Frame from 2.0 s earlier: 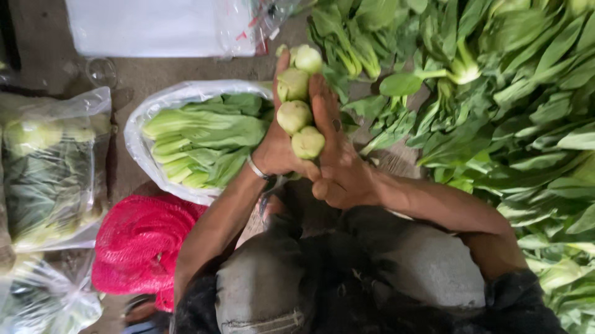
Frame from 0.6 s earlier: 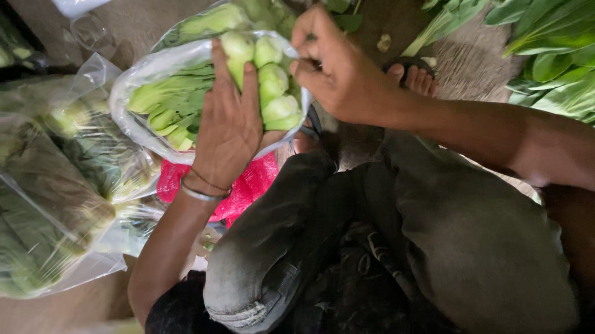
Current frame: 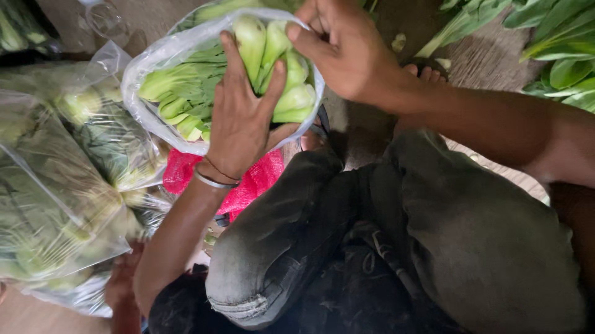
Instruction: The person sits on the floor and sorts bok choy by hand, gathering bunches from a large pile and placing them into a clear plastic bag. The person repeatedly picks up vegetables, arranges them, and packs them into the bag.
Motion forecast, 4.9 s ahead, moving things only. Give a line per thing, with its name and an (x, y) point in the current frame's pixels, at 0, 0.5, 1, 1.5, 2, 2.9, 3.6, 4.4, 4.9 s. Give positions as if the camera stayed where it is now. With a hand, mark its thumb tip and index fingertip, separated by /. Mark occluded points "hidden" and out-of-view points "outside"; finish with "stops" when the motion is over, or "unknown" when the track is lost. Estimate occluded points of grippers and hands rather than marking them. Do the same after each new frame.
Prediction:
clear plastic bag of bok choy: (223, 79) (223, 73) (226, 76) (222, 73) (218, 71) (228, 76) (227, 75) (245, 72) (241, 71)
bunch of four bok choy: (274, 70) (277, 70) (284, 75) (282, 74) (276, 88) (288, 101) (263, 79) (264, 64) (252, 63)
left hand: (300, 123)/(280, 62) (291, 124)/(285, 57) (272, 56)/(259, 22) (259, 36)/(268, 8) (255, 39)/(256, 26) (285, 85)/(287, 67) (281, 125)/(281, 110) (296, 103)/(288, 111) (289, 104)/(285, 97)
right hand: (291, 31)/(301, 33) (284, 19)/(293, 16) (288, 8)/(287, 12) (289, 6)/outside unknown

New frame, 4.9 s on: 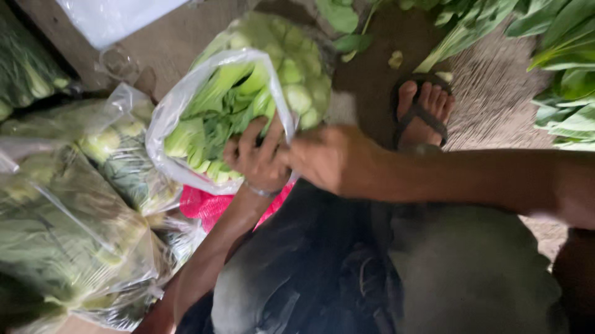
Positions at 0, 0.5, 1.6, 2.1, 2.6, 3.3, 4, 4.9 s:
clear plastic bag of bok choy: (240, 104) (249, 100) (241, 105) (241, 102) (236, 116) (243, 119) (258, 113) (251, 121)
leafy bok choy bunch: hidden hidden hidden hidden hidden outside (144, 37) (244, 56)
left hand: (289, 133)/(285, 126) (286, 150)/(280, 140) (288, 140)/(266, 125) (276, 136)/(230, 99) (277, 128)/(226, 81) (285, 72)/(252, 34) (318, 80)/(285, 16) (319, 100)/(277, 49)
right hand: (298, 168)/(302, 159) (293, 173)/(304, 170) (297, 195)/(311, 186) (228, 80)/outside (291, 29)/outside outside (181, 72)/outside (257, 42)/(259, 4)

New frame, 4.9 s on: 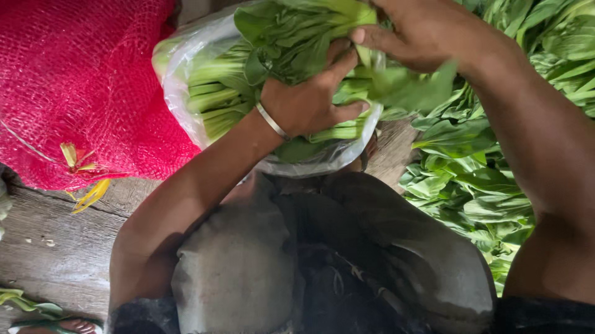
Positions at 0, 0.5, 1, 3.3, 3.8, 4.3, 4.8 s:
clear plastic bag of bok choy: (270, 93) (269, 88) (262, 91) (271, 98) (265, 91) (260, 78) (328, 76)
leafy bok choy bunch: (311, 35) (309, 26) hidden (281, 52) (272, 47) (261, 42) hidden
left hand: (360, 109)/(353, 53) (367, 101)/(364, 25) (356, 88)/(347, 37) (347, 124)/(348, 66) (335, 120)/(338, 62) (318, 129)/(326, 65) (301, 36)/outside
right hand: (351, 37)/(354, 13) (370, 23)/(375, 15) (297, 49)/(296, 39) (347, 53)/(348, 52) unknown

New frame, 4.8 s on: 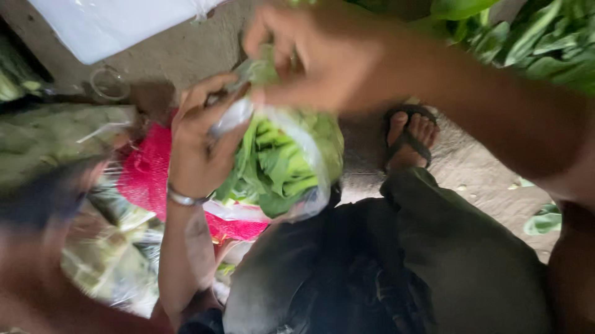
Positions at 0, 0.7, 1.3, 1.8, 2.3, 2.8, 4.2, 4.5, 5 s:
clear plastic bag of bok choy: (274, 148) (257, 112) (250, 116) (254, 126) (253, 141) (256, 154) (264, 132) (258, 125) (252, 115)
left hand: (247, 123)/(246, 88) (237, 123)/(247, 96) (260, 132)/(244, 100) (275, 133)/(259, 97) (278, 147)/(280, 104) (270, 81)/(273, 57) (287, 45)/(273, 16) (274, 37)/(272, 12) (252, 38)/(251, 24)
right hand: (265, 111)/(264, 49) (282, 174)/(281, 165) (293, 192)/(289, 179) (286, 141)/(274, 98) (304, 138)/(295, 104) (287, 91)/(311, 71) (299, 41)/(298, 14) (290, 30)/(291, 5) outside

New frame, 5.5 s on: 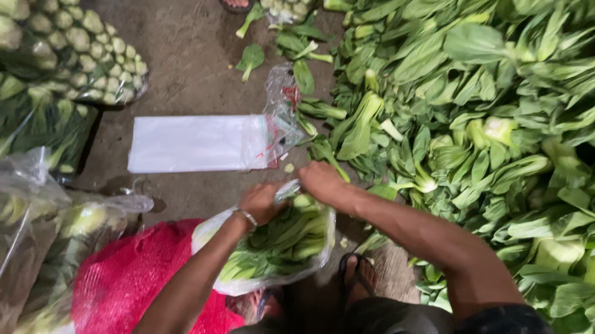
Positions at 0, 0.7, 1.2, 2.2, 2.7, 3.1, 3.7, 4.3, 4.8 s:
clear plastic bag of bok choy: (268, 237) (265, 235) (270, 228) (263, 229) (260, 228) (257, 226) (255, 210) (250, 214) (245, 226)
left hand: (290, 202)/(289, 188) (272, 193)/(283, 182) (240, 218)/(239, 195) (289, 206)/(279, 182) (282, 216)/(284, 203) (299, 240)/(286, 202) (297, 213)/(270, 177) (301, 222)/(276, 181) (202, 242)/(167, 232)
right hand: (307, 182)/(308, 183) (309, 185)/(300, 178) (302, 184)/(301, 173) (280, 253)/(269, 217) (288, 234)/(283, 207) (314, 220)/(313, 192) (306, 181)/(304, 154) (311, 239)/(303, 199) (353, 176)/(358, 170)

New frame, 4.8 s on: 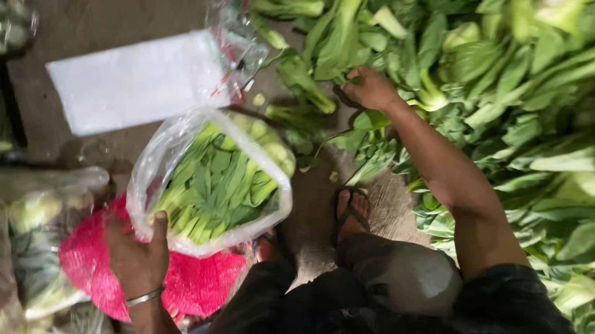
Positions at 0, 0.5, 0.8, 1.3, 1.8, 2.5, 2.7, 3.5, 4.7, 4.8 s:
clear plastic bag of bok choy: (214, 181) (216, 195) (200, 189) stops
bok choy head with thick pale base: (303, 82) (306, 82) (307, 134) (299, 225) (271, 147) (227, 210) (206, 213) (218, 155) (269, 196) (272, 199)
bok choy head with green stalks: (296, 123) (296, 123) (296, 123) (291, 117) (380, 72) (242, 188) (222, 197) (264, 147) (269, 175) (273, 178)
small dark green bok choy: (290, 7) (290, 7) (290, 7) (290, 7) (290, 7) (290, 7) outside (309, 183) (272, 160) (276, 163)
left hand: (162, 216)/(121, 212) (152, 247)/(136, 242) (256, 266)/(165, 200) (298, 218)/(289, 185) (286, 149)/(257, 87) (232, 217)/(203, 150) (183, 242)/(184, 160) (277, 151)/(216, 100) (253, 199)/(239, 125) (256, 204)/(244, 127)
right hand: (342, 88)/(349, 77) (321, 112)/(331, 87) (324, 152)/(323, 110) (279, 115)/(282, 94) (383, 72)/(386, 27) (302, 111)/(293, 92) (301, 10)/outside (289, 144)/(300, 129) (430, 94)/(414, 100) (437, 83)/(420, 89)

